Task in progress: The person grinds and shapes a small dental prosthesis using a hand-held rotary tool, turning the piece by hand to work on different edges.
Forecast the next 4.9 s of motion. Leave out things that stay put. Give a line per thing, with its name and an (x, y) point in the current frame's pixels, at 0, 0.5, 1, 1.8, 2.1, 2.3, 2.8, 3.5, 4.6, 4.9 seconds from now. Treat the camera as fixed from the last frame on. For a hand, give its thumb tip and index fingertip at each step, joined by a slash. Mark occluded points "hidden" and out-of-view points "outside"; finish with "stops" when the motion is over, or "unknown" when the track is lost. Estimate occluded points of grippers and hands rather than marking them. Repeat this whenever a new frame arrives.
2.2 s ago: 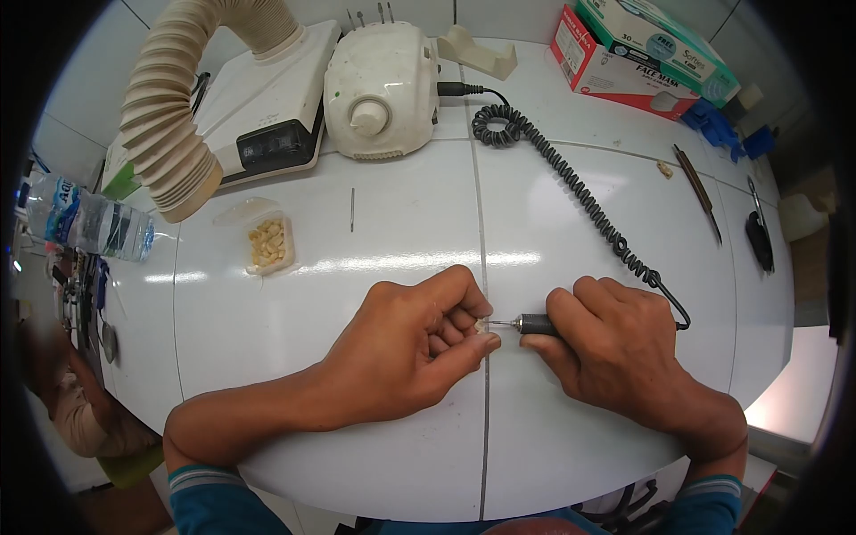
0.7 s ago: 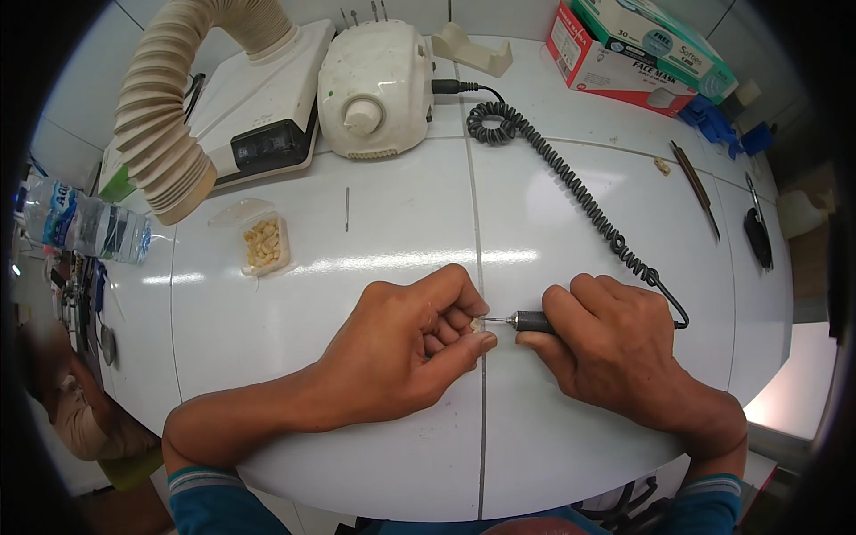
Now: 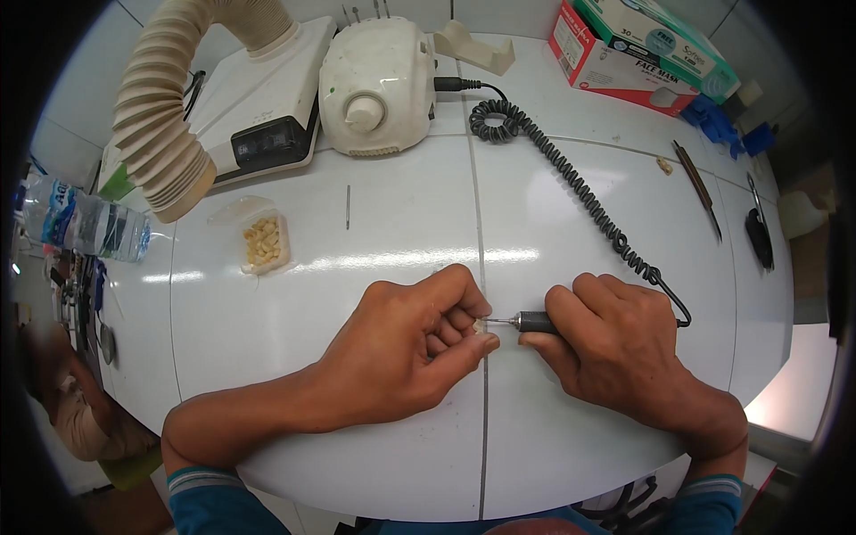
small ivory dental prosthesis: (480, 325) (480, 325) (481, 322) (479, 319) (477, 319) (479, 321) (479, 323) (482, 347) stops
black rotary handpiece with coiled cord: (543, 322) (544, 323) (553, 320) (554, 320) (553, 319) (555, 320) (555, 318) (550, 342) stops
left hand: (486, 344)/(471, 324) (488, 342)/(471, 323) (485, 343)/(479, 309) (475, 338)/(474, 306) (478, 339)/(475, 308) (480, 341)/(474, 310) (488, 347)/(474, 315) (489, 365)/(484, 343) (487, 364)/(478, 348) (481, 361)/(477, 349)
right hand: (530, 341)/(568, 326) (530, 342)/(568, 326) (533, 339)/(575, 323) (533, 342)/(573, 323) (534, 342)/(571, 321) (534, 341)/(571, 320) (532, 340)/(572, 319) (529, 362)/(570, 346) stops

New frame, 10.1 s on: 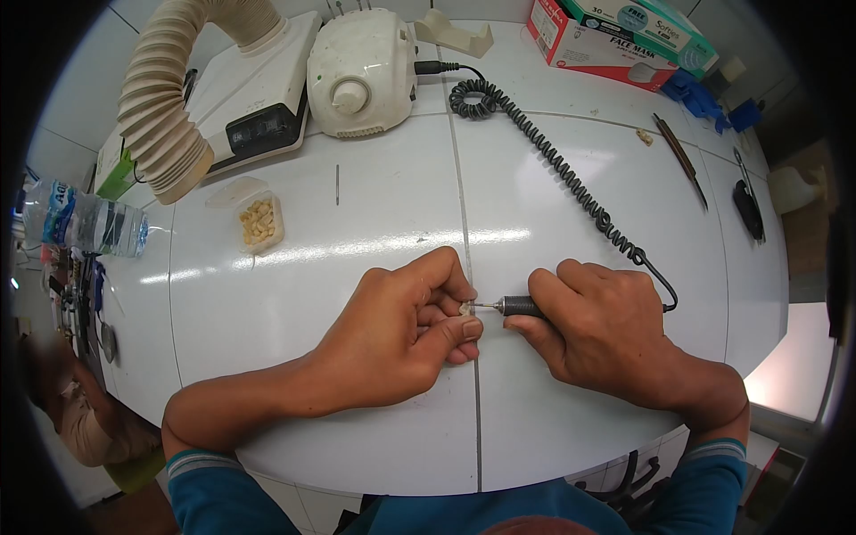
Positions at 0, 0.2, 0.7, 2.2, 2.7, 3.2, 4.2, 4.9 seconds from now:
small ivory dental prosthesis: (467, 309) (467, 309) (467, 309) (467, 310) (467, 309) (467, 308) (467, 308) (433, 238)
black rotary handpiece with coiled cord: (527, 306) (527, 307) (528, 306) (528, 308) (527, 308) (528, 308) (529, 308) (561, 285)
right hand: (510, 326)/(553, 309) (512, 326)/(553, 310) (511, 327)/(554, 310) (513, 326)/(555, 310) (512, 327)/(553, 310) (515, 326)/(555, 309) (514, 325)/(556, 309) (535, 306)/(571, 296)

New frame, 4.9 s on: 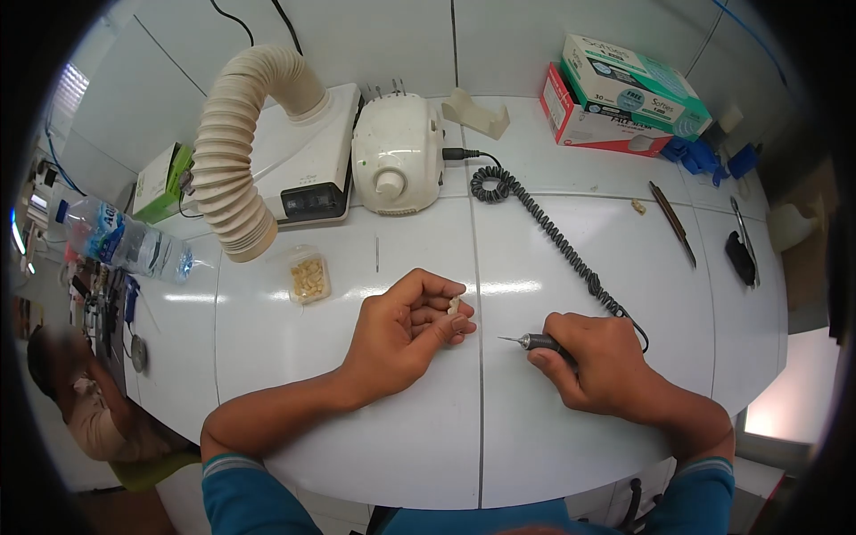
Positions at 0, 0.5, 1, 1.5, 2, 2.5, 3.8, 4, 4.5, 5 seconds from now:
small ivory dental prosthesis: (453, 306) (455, 315) (465, 322) (464, 327) (472, 336) hidden (468, 341) stops
black rotary handpiece with coiled cord: (551, 344) (553, 343) (553, 344) (549, 333) (550, 344) (545, 348) (540, 351) stops
left hand: (459, 319)/(459, 292) (454, 327)/(470, 305) (458, 334)/(463, 312) (463, 339)/(472, 313) (461, 347)/(469, 329) (463, 344)/(465, 331) (462, 352)/(463, 335) (457, 348)/(460, 332) stops
right hand: (529, 360)/(560, 352) (532, 358)/(562, 350) (530, 359)/(562, 346) (528, 345)/(561, 342) (528, 356)/(555, 345) (537, 362)/(550, 341) (543, 369)/(527, 333) (542, 371)/(526, 332) (535, 371)/(523, 328) (534, 371)/(522, 329)

